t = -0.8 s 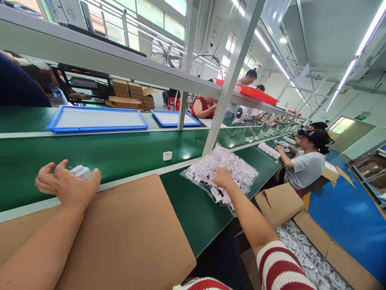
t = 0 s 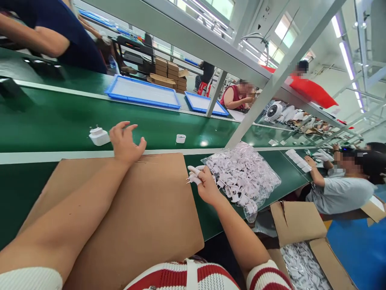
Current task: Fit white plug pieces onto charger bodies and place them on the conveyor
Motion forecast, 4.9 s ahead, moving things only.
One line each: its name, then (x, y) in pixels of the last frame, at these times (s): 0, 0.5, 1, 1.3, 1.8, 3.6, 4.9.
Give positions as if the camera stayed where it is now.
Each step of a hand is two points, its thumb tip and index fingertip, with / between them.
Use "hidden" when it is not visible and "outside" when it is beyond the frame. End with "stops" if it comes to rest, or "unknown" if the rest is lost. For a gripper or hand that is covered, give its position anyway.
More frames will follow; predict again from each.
white charger body: (180, 139) (180, 139) (174, 143) (168, 180) (148, 187) (141, 137) (93, 137)
white charger body: hidden hidden (224, 140) (224, 140) (224, 140) (224, 140) (158, 178)
white two-pin plug piece: (194, 177) (181, 183) (193, 174) (185, 173) (162, 184) (140, 133) (87, 131)
white two-pin plug piece: hidden hidden hidden hidden hidden (199, 175) (191, 180)
left hand: (145, 140)/(135, 126) (153, 142)/(150, 133) (169, 145)/(167, 140) (171, 182)/(171, 176) (173, 189)/(168, 189) (153, 134)/(138, 133) (166, 183)/(157, 181)
right hand: (194, 178)/(186, 169) (181, 184)/(175, 180) (188, 174)/(189, 170) (187, 173)/(185, 171) (174, 184)/(167, 180) (199, 175)/(200, 170) (192, 179)/(189, 174)

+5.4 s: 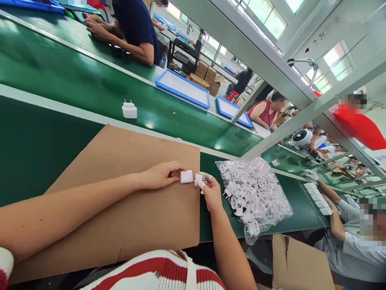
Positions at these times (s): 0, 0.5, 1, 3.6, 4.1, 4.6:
white charger body: (186, 176) (179, 181) (174, 174) (163, 113) stops
white two-pin plug piece: (198, 180) (192, 181) (168, 172) (163, 107) stops
white two-pin plug piece: hidden hidden hidden (207, 173) (210, 176) (221, 177)
right hand: (197, 181)/(198, 174) (200, 179)/(201, 172) (193, 180)/(186, 172) (197, 179)/(197, 174) (197, 181)/(197, 176) (204, 175)/(205, 172)

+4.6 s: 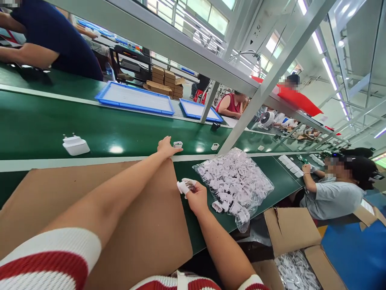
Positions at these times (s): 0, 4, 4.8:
white charger body: (215, 147) (215, 147) (147, 174)
white two-pin plug piece: (182, 187) (36, 134) (36, 134)
left hand: (182, 148)/(174, 139) (188, 170)/(197, 185) (150, 175)/(154, 170)

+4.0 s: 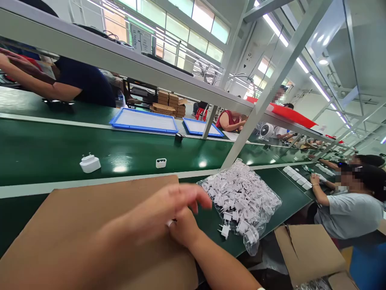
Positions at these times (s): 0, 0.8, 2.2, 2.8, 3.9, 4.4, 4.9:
white charger body: (161, 163) (153, 193) (135, 229) (159, 224) (121, 165) (120, 159) (88, 159)
white two-pin plug piece: hidden (173, 208) (134, 226) (156, 223) (116, 159) (119, 152) (85, 152)
left hand: (195, 187)/(204, 202) (157, 193)/(160, 188) (163, 226)/(157, 229) (165, 225)/(165, 222) (130, 167)/(129, 163) (128, 161)/(112, 155) (149, 174)/(146, 177)

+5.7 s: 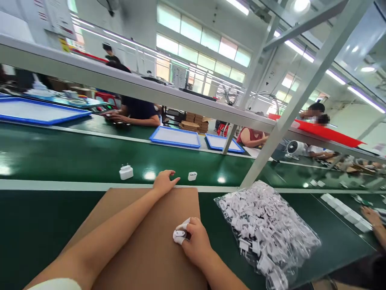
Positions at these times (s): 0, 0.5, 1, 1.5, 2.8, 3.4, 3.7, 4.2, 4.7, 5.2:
white charger body: (192, 176) (188, 180) (181, 223) (173, 223) (169, 180) (128, 173) stops
white two-pin plug piece: (180, 234) (182, 231) (182, 215) (158, 220) (169, 177) (147, 168) stops
left hand: (179, 177)/(176, 173) (191, 184)/(190, 181) (186, 230)/(185, 221) (184, 229)/(182, 228) (173, 183)/(173, 179) (181, 211)/(184, 199) (186, 225)/(188, 208) (186, 235)/(191, 228) (183, 234)/(190, 225) (181, 218)/(184, 212)
right hand: (177, 237)/(173, 231) (182, 225)/(181, 223) (191, 211)/(191, 210) (187, 223)/(180, 219) (186, 218)/(192, 205) (187, 219)/(185, 216) (185, 220)/(185, 206) (194, 212)/(180, 214) (195, 210)/(182, 215) (212, 230)/(206, 219)

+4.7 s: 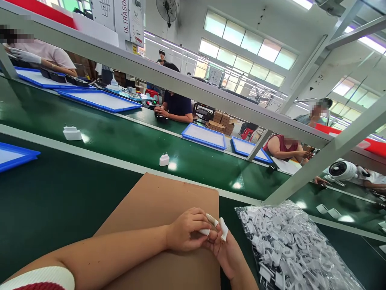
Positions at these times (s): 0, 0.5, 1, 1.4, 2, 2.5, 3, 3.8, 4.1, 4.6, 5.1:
white two-pin plug piece: hidden hidden (263, 273) (226, 236) (207, 225) stops
left hand: (205, 238)/(214, 231) (205, 219)/(207, 214) (207, 219)/(207, 218) (205, 225)/(210, 216) (205, 220)/(204, 221) (204, 222)/(205, 224) (203, 224)/(205, 225) (204, 224)/(204, 222) (206, 224)/(206, 223) (206, 227)/(206, 226) (203, 227)/(203, 227)
right hand: (222, 217)/(206, 217) (236, 245)/(230, 230) (261, 283)/(261, 272) (228, 241)/(221, 238) (203, 227)/(208, 215) (206, 229)/(208, 217) (207, 227)/(209, 217) (205, 232)/(209, 220) (209, 227)/(210, 220) (210, 226)/(210, 223) (207, 228)/(208, 221)

